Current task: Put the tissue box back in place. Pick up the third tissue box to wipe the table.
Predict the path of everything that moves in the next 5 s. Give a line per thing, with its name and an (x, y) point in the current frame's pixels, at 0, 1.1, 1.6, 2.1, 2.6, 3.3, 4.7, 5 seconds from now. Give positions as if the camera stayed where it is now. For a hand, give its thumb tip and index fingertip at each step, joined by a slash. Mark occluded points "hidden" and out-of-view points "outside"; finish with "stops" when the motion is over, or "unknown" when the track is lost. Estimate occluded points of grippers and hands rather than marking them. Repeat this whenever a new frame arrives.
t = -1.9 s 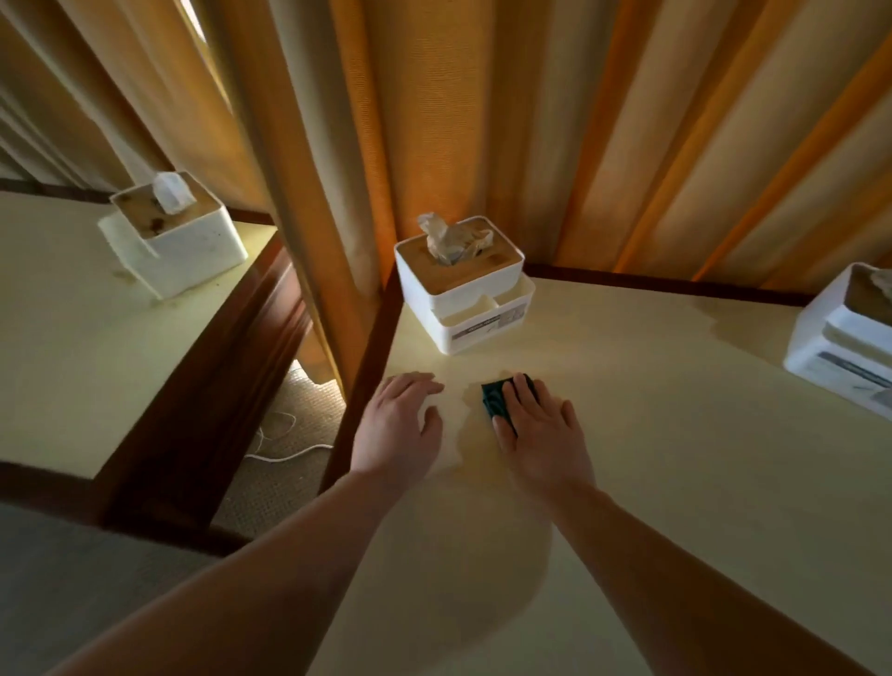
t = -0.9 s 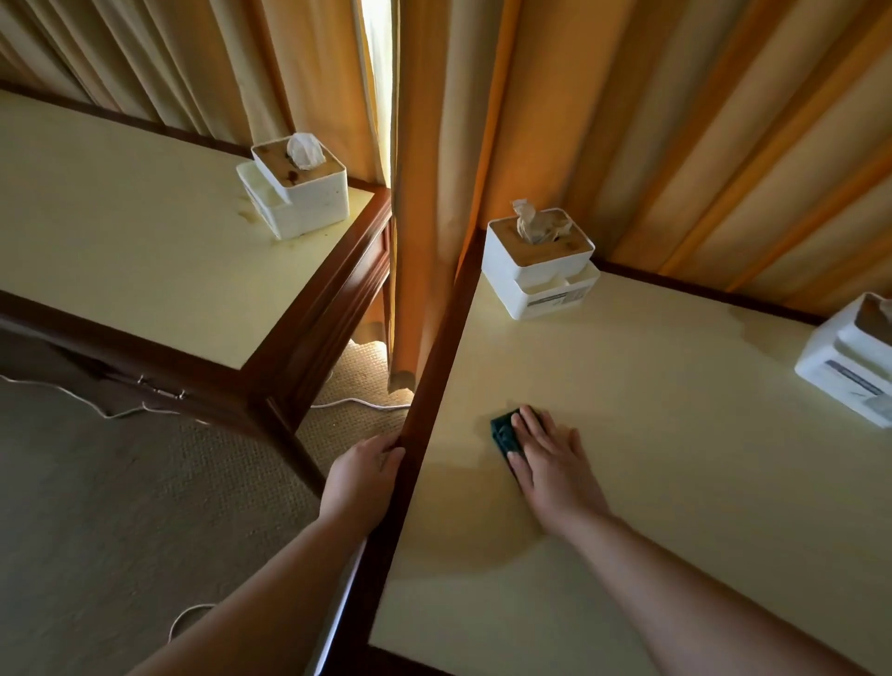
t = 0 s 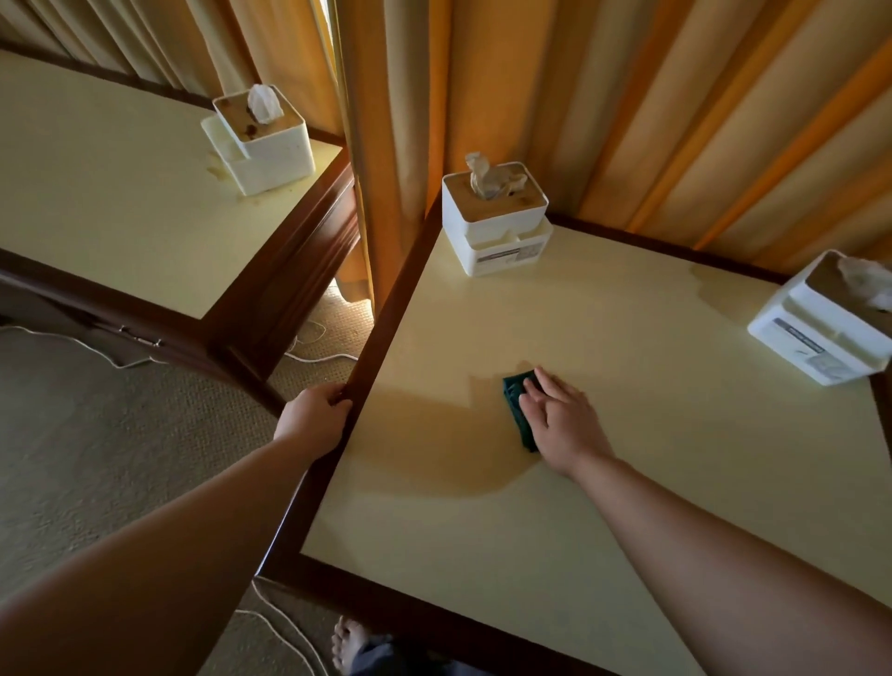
dark green folded cloth: (525, 408) (62, 354) (112, 263) (160, 263) stops
white tissue box with wooden lid: (261, 141) (261, 141) (261, 141) (261, 141) (255, 133) (218, 105) (78, 122) (78, 122)
left hand: (346, 399)/(346, 386) outside (54, 218)/(59, 214) (136, 174)/(148, 154) (198, 146)/(229, 100) (172, 118)/(189, 76) (37, 177)/(34, 152) (35, 191)/(43, 173)
right hand: (526, 395)/(530, 380) outside/(7, 288) (109, 208)/(144, 210) (183, 172)/(221, 169) (194, 136)/(254, 114) (176, 123)/(218, 91) (116, 179)/(149, 168) (146, 211)/(163, 210)

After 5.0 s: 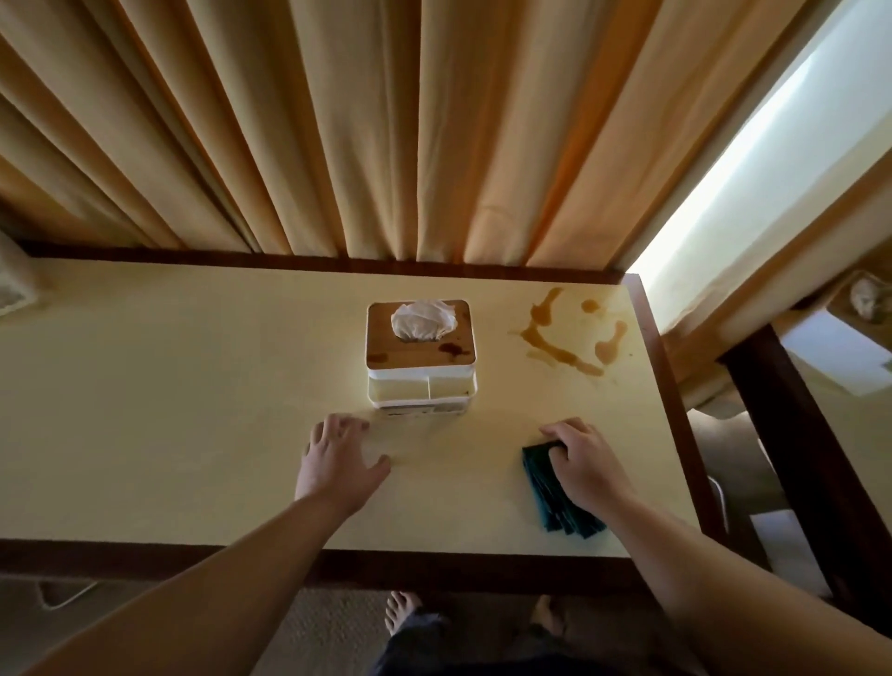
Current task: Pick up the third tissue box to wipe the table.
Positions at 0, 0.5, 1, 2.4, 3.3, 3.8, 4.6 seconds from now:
dark green folded cloth: (559, 491) (561, 491) (562, 486) (551, 483) (517, 373) (498, 355) (467, 351)
left hand: (390, 455)/(365, 424) (390, 469)/(371, 439) (551, 484)/(527, 434) (500, 470)/(498, 450) (441, 326)/(440, 299) (442, 314)/(439, 311) (422, 308)/(418, 306)
right hand: (555, 443)/(543, 429) (549, 461)/(542, 440) (557, 448)/(562, 449) (556, 452)/(552, 423) (514, 345)/(518, 336) (493, 316)/(495, 311) (456, 312)/(458, 303)

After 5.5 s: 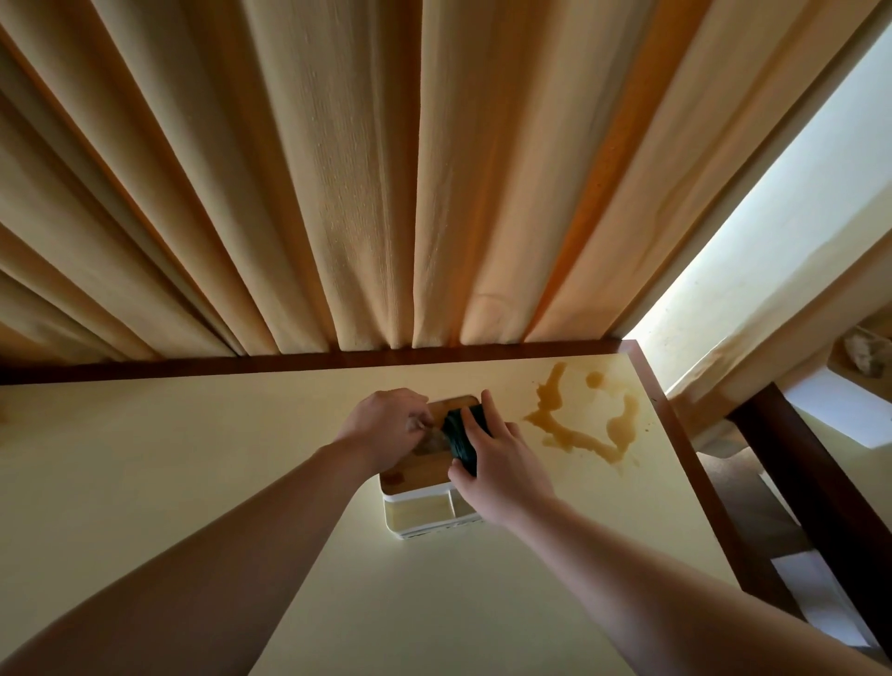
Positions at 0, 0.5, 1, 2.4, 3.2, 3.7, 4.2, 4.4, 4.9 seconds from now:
dark green folded cloth: (467, 436) (467, 439) (463, 420) (469, 449) (466, 441) (471, 446) (493, 461) (496, 440) (479, 409)
white tissue box with wooden lid: (433, 467) (436, 467) (436, 468) (434, 468) (434, 466) (435, 466) (436, 470) (436, 468) (459, 454)
left hand: (424, 425)/(432, 426) (429, 426)/(430, 428) (426, 427)/(429, 429) (431, 428)/(430, 430) (427, 427)/(429, 429) (431, 426)/(429, 429) (458, 429)/(490, 399) (463, 424)/(474, 392) (454, 414)/(429, 396)
right hand: (449, 455)/(463, 400) (460, 458)/(460, 410) (455, 437)/(456, 393) (459, 468)/(466, 414) (459, 456)/(463, 410) (463, 462)/(467, 414) (487, 456)/(497, 413) (482, 448)/(498, 403) (467, 420)/(483, 384)

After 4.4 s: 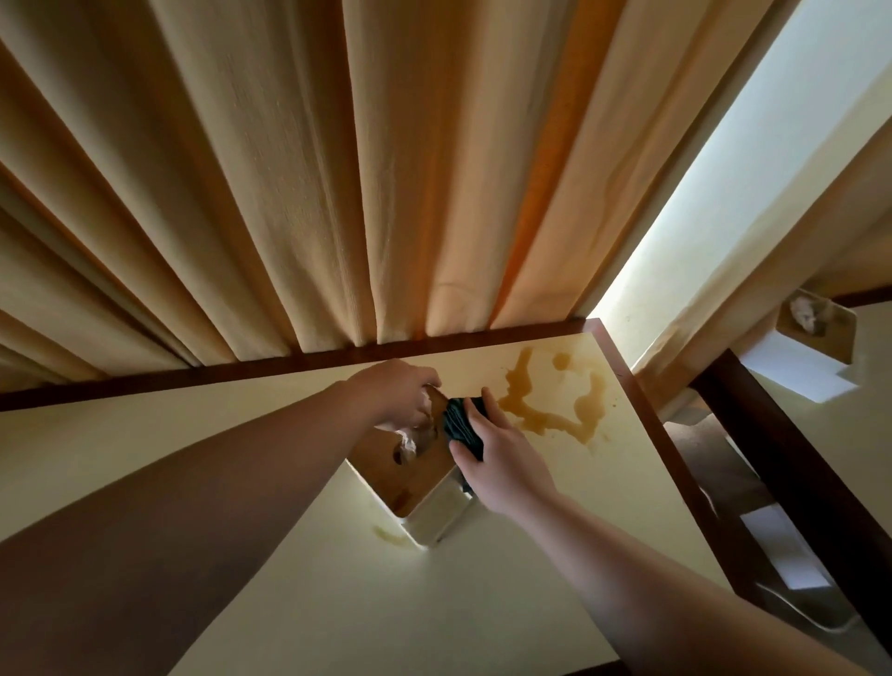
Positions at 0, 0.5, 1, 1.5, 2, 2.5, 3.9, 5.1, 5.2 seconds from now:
dark green folded cloth: (466, 429) (446, 400) (450, 440) (447, 410) (449, 405) (456, 431) (447, 392) (481, 441) (484, 441)
white tissue box with wooden lid: (408, 464) (430, 448) (428, 447) (427, 446) (428, 447) stops
left hand: (431, 416)/(440, 383) (422, 408)/(395, 391) (426, 411)/(396, 389) (426, 410)/(396, 389) (425, 413)/(396, 388) (426, 410)/(394, 388) (425, 412)/(395, 387) (421, 409)/(466, 368) (370, 427)/(468, 373)
right hand: (451, 439)/(465, 393) (435, 412)/(449, 374) (440, 460)/(453, 414) (437, 427)/(455, 385) (441, 419)/(456, 380) (447, 448)/(460, 404) (440, 405)/(454, 367) (476, 447)/(490, 409) (479, 446)/(494, 409)

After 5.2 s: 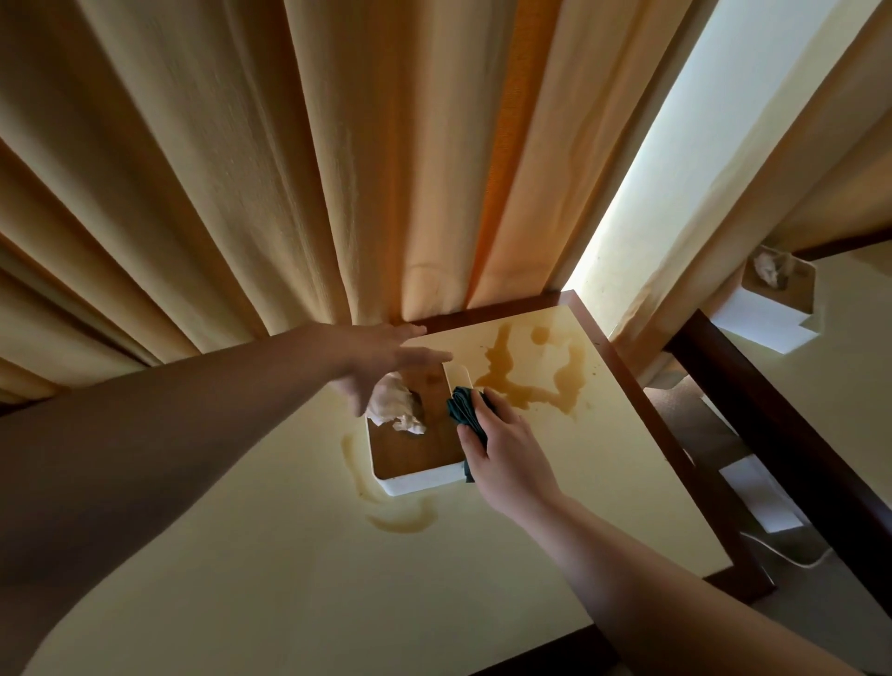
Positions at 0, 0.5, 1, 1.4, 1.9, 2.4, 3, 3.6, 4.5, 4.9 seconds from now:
dark green folded cloth: (468, 418) (468, 417) (464, 378) (463, 388) (467, 394) (471, 425) (464, 385) (459, 378) (458, 377) (474, 435)
left hand: (351, 416)/(446, 352) (363, 445)/(447, 367) (424, 466)/(415, 365) (433, 463)/(410, 363) (432, 462)/(412, 365) (436, 460)/(408, 361) stops
right hand: (463, 424)/(476, 386) (464, 420)/(476, 384) (462, 373)/(467, 343) (456, 403)/(459, 365) (463, 407)/(465, 372) (468, 435)/(468, 397) (455, 400)/(461, 359) (456, 384)/(457, 349) (457, 382)/(456, 349) (471, 434)/(471, 399)

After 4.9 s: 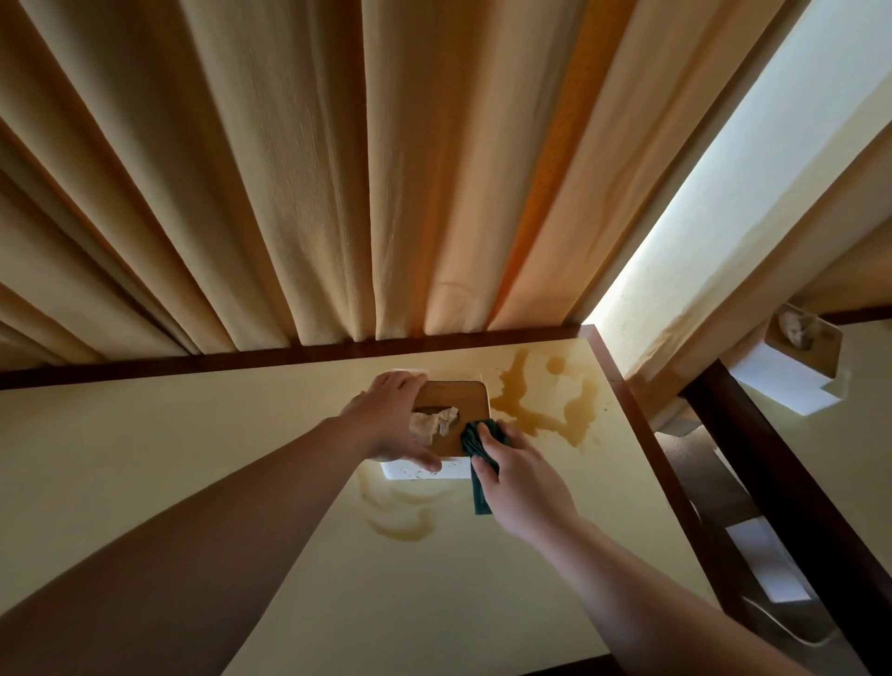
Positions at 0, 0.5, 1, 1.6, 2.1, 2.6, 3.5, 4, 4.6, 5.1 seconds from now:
dark green folded cloth: (481, 453) (466, 390) (472, 389) (468, 390) (490, 410) (516, 419) (457, 451) (471, 401) (472, 408) (449, 460)
left hand: (443, 469)/(424, 372) (441, 469)/(423, 374) (441, 470)/(424, 376) (440, 469)/(422, 374) (440, 439)/(429, 387) (453, 406)/(438, 372) (443, 400)/(408, 391) stops
right hand: (478, 452)/(482, 418) (467, 396)/(449, 376) (473, 396)/(453, 381) (468, 392)/(448, 379) (490, 403)/(482, 382) (517, 412)/(515, 389) (444, 467)/(444, 436) (463, 417)/(465, 390) (470, 422)/(465, 392) (449, 481)/(440, 445)

